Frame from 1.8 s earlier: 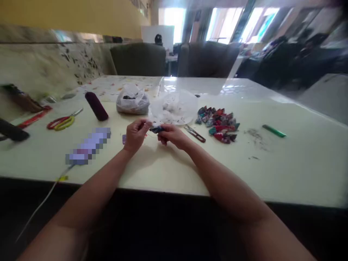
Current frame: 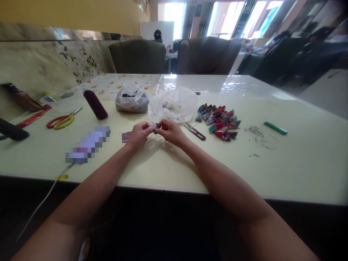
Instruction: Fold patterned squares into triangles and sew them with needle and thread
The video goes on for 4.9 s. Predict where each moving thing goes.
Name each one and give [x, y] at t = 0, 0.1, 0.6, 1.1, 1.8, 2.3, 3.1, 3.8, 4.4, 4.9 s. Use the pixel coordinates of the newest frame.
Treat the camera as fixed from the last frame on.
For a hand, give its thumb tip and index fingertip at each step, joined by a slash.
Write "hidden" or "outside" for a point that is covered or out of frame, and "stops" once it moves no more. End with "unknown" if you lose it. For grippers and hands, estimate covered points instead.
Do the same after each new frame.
left hand: [156, 128]/[151, 130] [157, 128]/[152, 131] [157, 124]/[157, 127] [161, 130]/[156, 131] [158, 128]/[154, 130] [159, 131]/[154, 132] [153, 121]/[149, 127] [156, 122]/[158, 127] [157, 129]/[155, 130] [158, 129]/[156, 131]
right hand: [154, 130]/[159, 130] [155, 130]/[159, 131] [164, 127]/[166, 128] [161, 129]/[161, 131] [153, 131]/[161, 132] [162, 130]/[164, 131] [157, 126]/[156, 122] [157, 130]/[160, 132] [159, 127]/[165, 130] [159, 129]/[162, 129]

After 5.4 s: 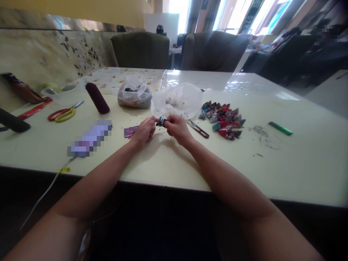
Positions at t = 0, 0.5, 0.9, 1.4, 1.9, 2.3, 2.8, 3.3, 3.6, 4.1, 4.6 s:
left hand: [158, 116]/[156, 122] [162, 120]/[157, 129] [158, 118]/[153, 127] [157, 117]/[154, 126] [159, 118]/[155, 127] [159, 121]/[155, 126] [161, 120]/[158, 128] [158, 117]/[154, 126] stops
right hand: [163, 123]/[169, 126] [164, 127]/[166, 127] [164, 126]/[162, 124] [162, 123]/[163, 124] [164, 120]/[166, 126] [163, 119]/[165, 125] [164, 127]/[161, 122] [162, 124]/[163, 122] [160, 121]/[159, 123] [157, 121]/[157, 119] [155, 122]/[162, 125]

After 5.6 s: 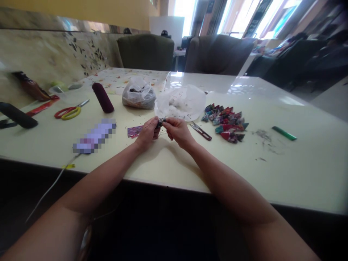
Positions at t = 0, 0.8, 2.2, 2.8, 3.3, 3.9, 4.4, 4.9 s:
small dark patterned fabric pouch: [160, 123] [154, 122] [180, 116] [172, 117] [167, 119] [173, 123] [165, 121] [170, 125]
left hand: [160, 116]/[157, 125] [153, 115]/[151, 123] [181, 106]/[183, 111] [170, 111]/[174, 115] [164, 112]/[167, 115] [172, 113]/[173, 119] [162, 113]/[165, 117] [168, 119]/[172, 121]
right hand: [162, 123]/[166, 130] [187, 117]/[186, 111] [186, 114]/[184, 115] [189, 106]/[191, 107] [173, 115]/[176, 117] [173, 121]/[174, 117] [174, 112]/[177, 113] [181, 107]/[180, 110]

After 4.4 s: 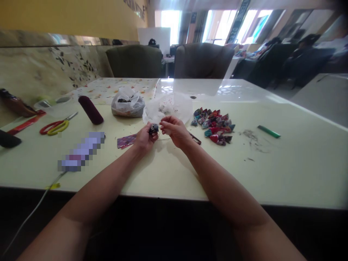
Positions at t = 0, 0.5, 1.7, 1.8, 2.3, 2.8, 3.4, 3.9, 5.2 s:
small dark patterned fabric pouch: [154, 130] [159, 133] [153, 130] [153, 129] [155, 132] [156, 132] [146, 127] [151, 130] [149, 130]
left hand: [150, 122]/[153, 126] [157, 128]/[161, 129] [151, 122]/[153, 126] [150, 122]/[153, 126] [152, 121]/[156, 126] [153, 121]/[156, 128] [144, 117]/[145, 125] [148, 122]/[149, 129] [147, 124]/[147, 129]
right hand: [160, 122]/[164, 121] [167, 115]/[167, 118] [165, 131]/[154, 129] [165, 129]/[154, 124] [163, 133]/[153, 133] [163, 134]/[154, 135] [153, 116]/[151, 117] [128, 104]/[127, 105] [146, 102]/[150, 104]

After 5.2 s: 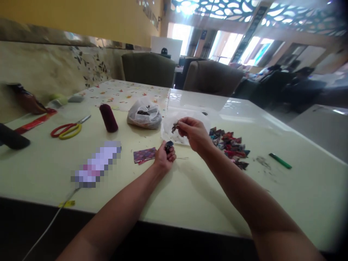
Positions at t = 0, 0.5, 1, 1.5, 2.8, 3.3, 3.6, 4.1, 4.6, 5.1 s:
small dark patterned fabric pouch: [169, 147] [175, 151] [175, 151] [174, 150] [176, 150] [176, 150] [175, 151] [170, 148] [172, 150] [175, 152]
pinch of dried herbs: [175, 128] [178, 145] [178, 147] [177, 146] [180, 147] [185, 140] [179, 127] hidden hidden hidden
left hand: [167, 141]/[168, 147] [173, 142]/[177, 148] [174, 141]/[176, 149] [173, 141]/[175, 148] [174, 143]/[177, 149] [174, 144]/[177, 150] [173, 144]/[175, 150] [168, 141]/[170, 146] [170, 140]/[173, 147] [173, 142]/[177, 149]
right hand: [177, 123]/[179, 125] [182, 144]/[182, 146] [182, 147]/[179, 148] [180, 149]/[177, 148] [185, 146]/[185, 148] [189, 141]/[189, 142] [180, 127]/[182, 129] [168, 119]/[164, 120] [178, 153]/[171, 149] [181, 157]/[174, 155]

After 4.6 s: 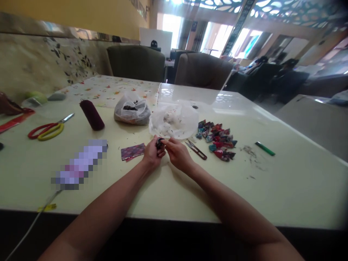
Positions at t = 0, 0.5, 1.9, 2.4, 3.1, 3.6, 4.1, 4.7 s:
small dark patterned fabric pouch: [160, 144] [163, 146] [163, 145] [172, 150] [174, 150] [176, 147] [179, 144] [175, 152]
left hand: [158, 135]/[160, 142] [161, 136]/[164, 143] [161, 136]/[164, 143] [171, 138]/[173, 147] [176, 139]/[175, 149] [180, 143]/[178, 147] [181, 145]/[178, 151] [180, 143]/[179, 148]
right hand: [166, 147]/[159, 144] [169, 151]/[162, 149] [178, 139]/[178, 142] [174, 147]/[175, 145] [173, 148]/[173, 142] [177, 146]/[172, 140] [181, 146]/[175, 142] [175, 152]/[171, 141]

